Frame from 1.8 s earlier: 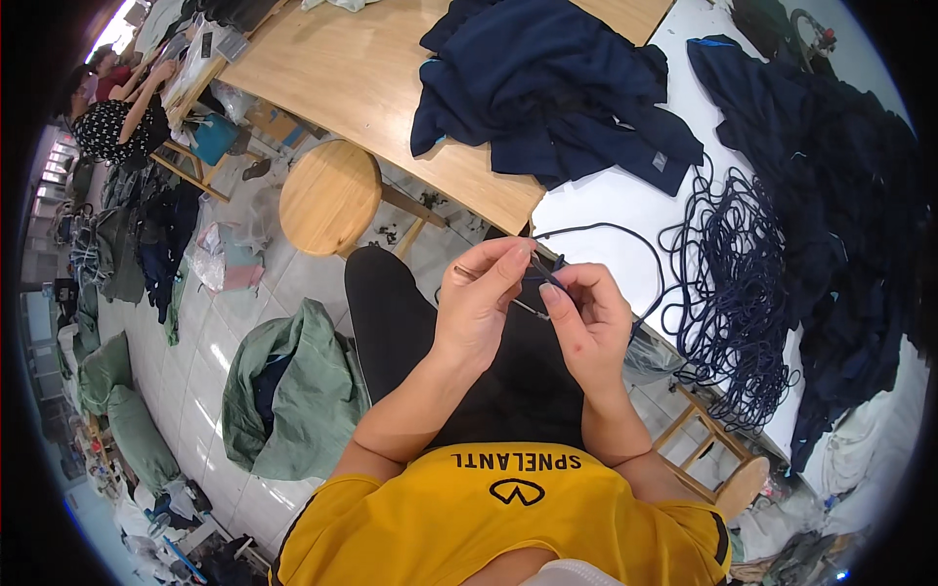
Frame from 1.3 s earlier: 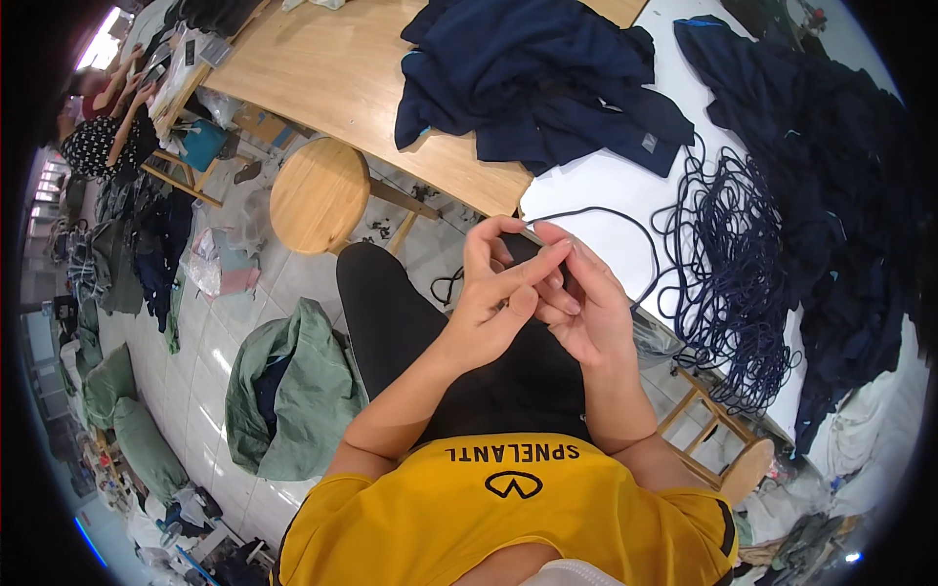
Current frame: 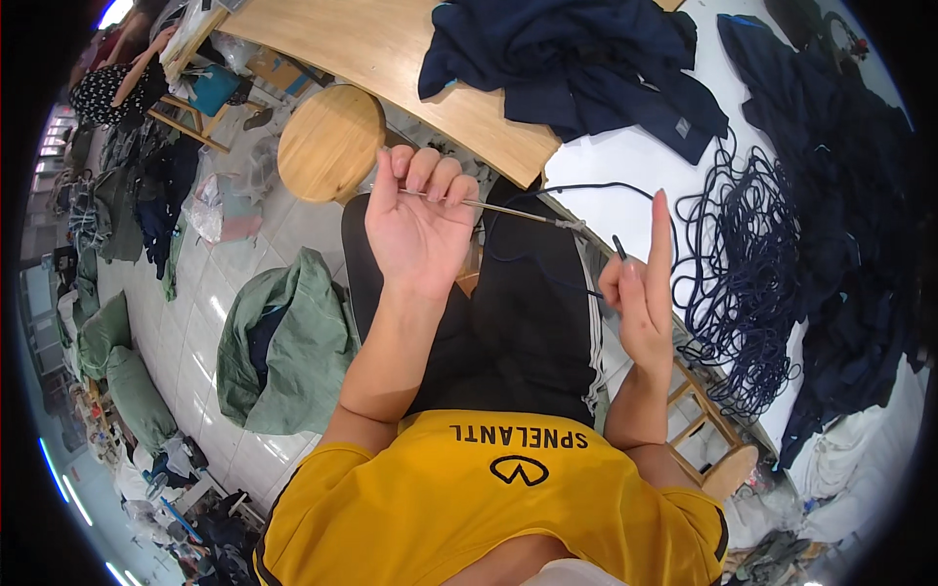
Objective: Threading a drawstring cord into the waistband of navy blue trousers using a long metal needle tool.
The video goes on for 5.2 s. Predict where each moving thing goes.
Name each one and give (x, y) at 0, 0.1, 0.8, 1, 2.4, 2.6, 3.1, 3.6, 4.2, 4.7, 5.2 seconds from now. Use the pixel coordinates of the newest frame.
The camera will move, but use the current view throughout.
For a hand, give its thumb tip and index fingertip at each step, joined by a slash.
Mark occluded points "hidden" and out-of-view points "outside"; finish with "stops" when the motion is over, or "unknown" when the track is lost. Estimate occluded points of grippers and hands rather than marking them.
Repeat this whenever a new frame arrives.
long metal threading needle: (491, 207) (489, 211) (491, 226) (491, 229) hidden (709, 144) (699, 161) (669, 180) (622, 242) (608, 247) hidden
navy drawstring cord: (608, 185) (618, 186) (639, 194) (638, 190) (669, 229) (637, 282) (653, 277) (658, 284) (639, 298) (645, 300) (627, 315)
navy blue trousers: (539, 62) (539, 62) (539, 62) (539, 62) (568, 173) (580, 175) (577, 189) (571, 190) (576, 194) (582, 196) (573, 207)
right hand: (626, 266)/(656, 201) (626, 284)/(660, 207) (591, 253)/(618, 185) (569, 242)/(550, 244) (683, 215)/(728, 198) (653, 192)/(691, 170) (686, 200)/(673, 211) (696, 230)/(697, 213) (659, 262)/(655, 254) (643, 254)/(636, 249) (571, 320)/(582, 227)

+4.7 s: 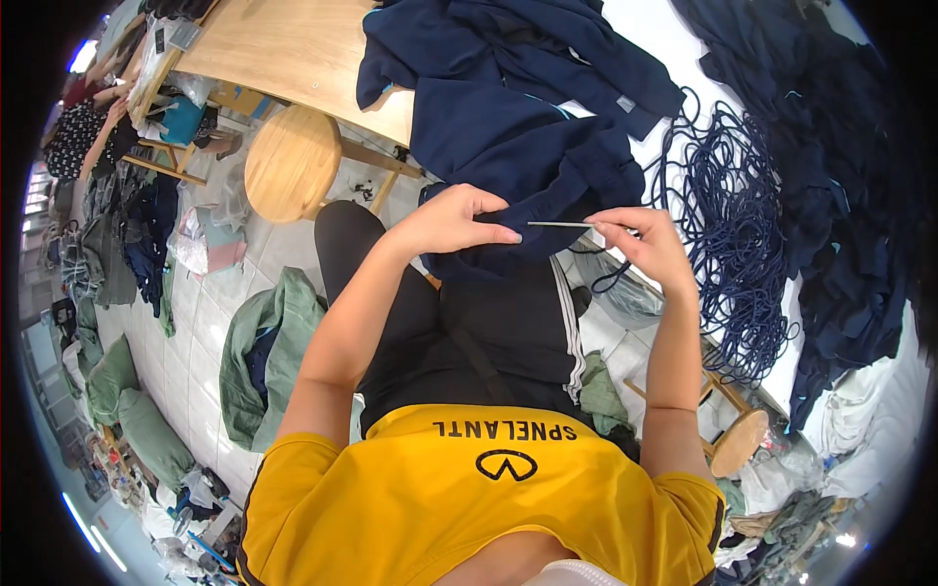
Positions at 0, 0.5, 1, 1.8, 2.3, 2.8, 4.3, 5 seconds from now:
navy drawstring cord: (611, 274) (583, 293) (531, 326) hidden hidden hidden hidden hidden
navy blue trousers: (520, 176) (494, 183) (456, 191) (463, 202) (466, 219) (509, 252) (506, 251) (520, 196)
left hand: (514, 241)/(505, 235) (522, 279)/(513, 261) (470, 236)/(442, 196) (506, 327)/(497, 308) (344, 247)/(343, 242) (528, 300)/(502, 271) (553, 327)/(548, 293) (477, 304)/(450, 287)
right hand: (602, 226)/(594, 222) (520, 306)/(511, 208) (552, 287)/(586, 304) (540, 275)/(543, 256) (694, 303)/(683, 295) (655, 274)/(652, 258) (688, 266)/(694, 259) (656, 203)/(673, 164)

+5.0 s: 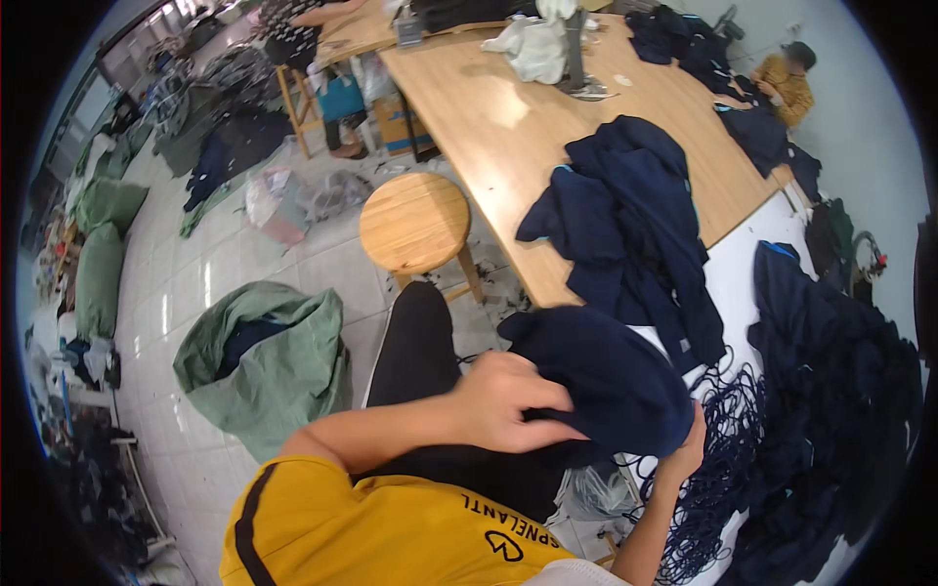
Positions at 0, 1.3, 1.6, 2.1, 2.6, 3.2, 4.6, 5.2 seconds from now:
navy blue trousers: (601, 381) (579, 406) (572, 404) (590, 385) (547, 367) (546, 397) (560, 396) (588, 433)
left hand: (573, 438)/(561, 419) (533, 451)/(506, 432) (537, 471)/(524, 451) (549, 393)/(541, 379) (648, 461)/(646, 444) (566, 456)/(563, 438) (609, 474)/(600, 456) (575, 410)/(573, 401)
right hand: (672, 425)/(698, 402) (635, 466)/(645, 463) (613, 470)/(631, 470) (658, 415)/(712, 382) (650, 476)/(685, 439) (643, 475)/(663, 475) (693, 491)/(699, 492) (609, 479)/(666, 438)

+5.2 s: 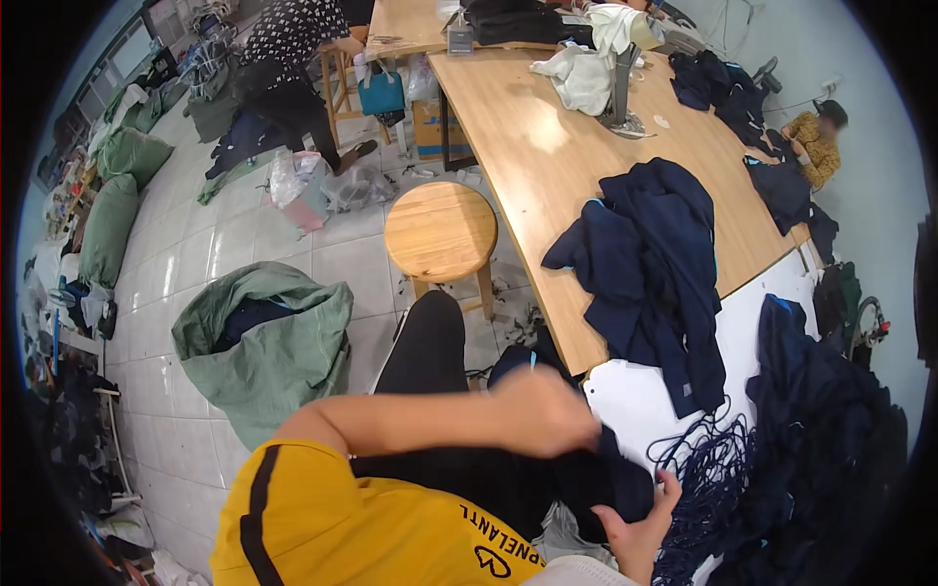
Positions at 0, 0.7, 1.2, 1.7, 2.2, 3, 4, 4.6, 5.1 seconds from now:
long metal threading needle: hidden hidden hidden hidden hidden hidden hidden (649, 357) (540, 354)
navy blue trousers: (586, 461) (574, 404) (549, 422) (552, 455) (557, 458) (573, 447) (607, 391) (608, 415) (598, 403)
left hand: (578, 438)/(577, 429) (587, 460)/(603, 448) (564, 528)/(554, 511) (575, 402)/(553, 435) (561, 441)/(560, 444) (575, 406)/(592, 395) (566, 399)/(569, 309) (638, 366)/(661, 347) (568, 362)/(584, 379)
right hand: (600, 508)/(659, 474) (659, 510)/(673, 497) (563, 544)/(605, 471) (588, 490)/(588, 485) (600, 490)/(609, 499) (607, 474)/(599, 473) (612, 422)/(625, 403) (595, 434)/(620, 405) (651, 421)/(683, 369)

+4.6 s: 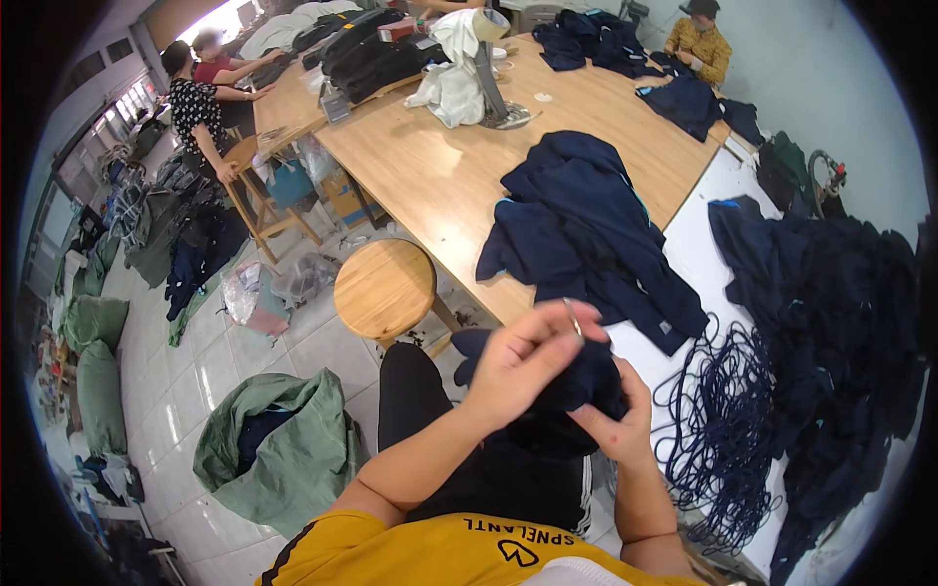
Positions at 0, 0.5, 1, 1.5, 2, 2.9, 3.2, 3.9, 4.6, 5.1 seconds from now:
long metal threading needle: (575, 322) (423, 365) (258, 346) (333, 287) (438, 310) (472, 339) (457, 324) (458, 334) hidden hidden
navy drawstring cord: hidden (495, 300) (464, 349) (497, 376) (528, 401) (529, 419) (538, 415) (534, 415) hidden hidden
navy blue trousers: (572, 388) (570, 378) (628, 360) (665, 354) (540, 395) (537, 395) (540, 392) (541, 392) (535, 378) (484, 401)
left hand: (566, 335)/(584, 308) (446, 363)/(470, 371) (169, 338)/(170, 341) (258, 291)/(262, 279) (362, 307)/(362, 291) (412, 330)/(410, 317) (383, 318)/(381, 306) (400, 331)/(387, 316) (507, 398)/(512, 385) (476, 438)/(479, 396)
right hand: (568, 410)/(580, 374) (627, 375)/(627, 316) (791, 301)/(794, 280) (725, 270)/(732, 238) (549, 351)/(539, 348) (539, 371)/(531, 375) (550, 360)/(543, 359) (553, 367)/(551, 364) (567, 347)/(598, 302) (517, 458)/(512, 378)

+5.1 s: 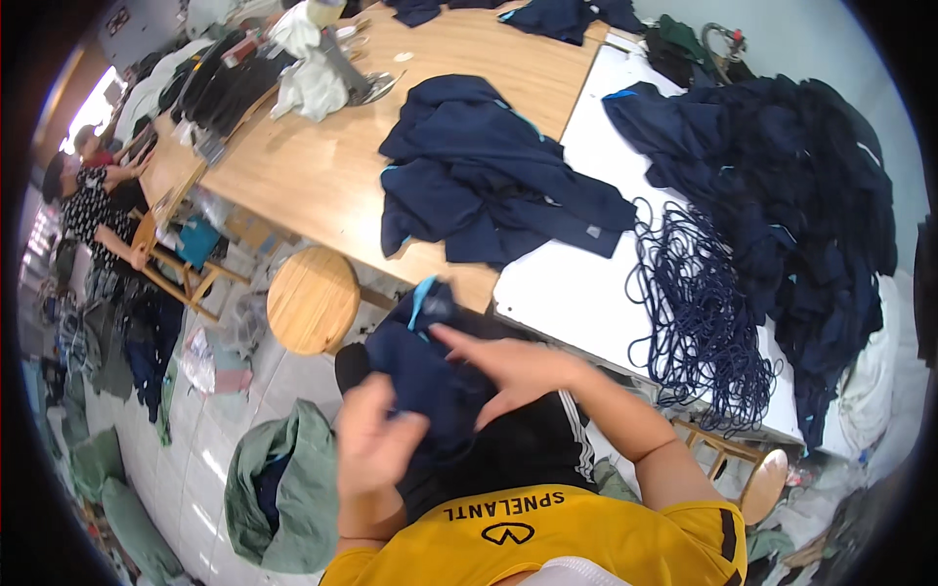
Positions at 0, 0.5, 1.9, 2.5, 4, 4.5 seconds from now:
long metal threading needle: hidden hidden (363, 385) hidden (507, 404) (397, 308)
navy blue trousers: (432, 374) (645, 139) (714, 129) stops
navy drawstring cord: hidden hidden (453, 363) (573, 326) (529, 338) (500, 345)
left hand: (419, 420)/(406, 376) (421, 382)/(430, 357) (387, 383)/(405, 313) (427, 370)/(433, 375) (529, 388)/(526, 388) (323, 300)/(330, 283)
right hand: (488, 418)/(450, 341) (739, 121)/(738, 125) (452, 371)/(438, 363) (794, 248)/(785, 237) (551, 285)/(539, 272) (542, 302)/(538, 304)

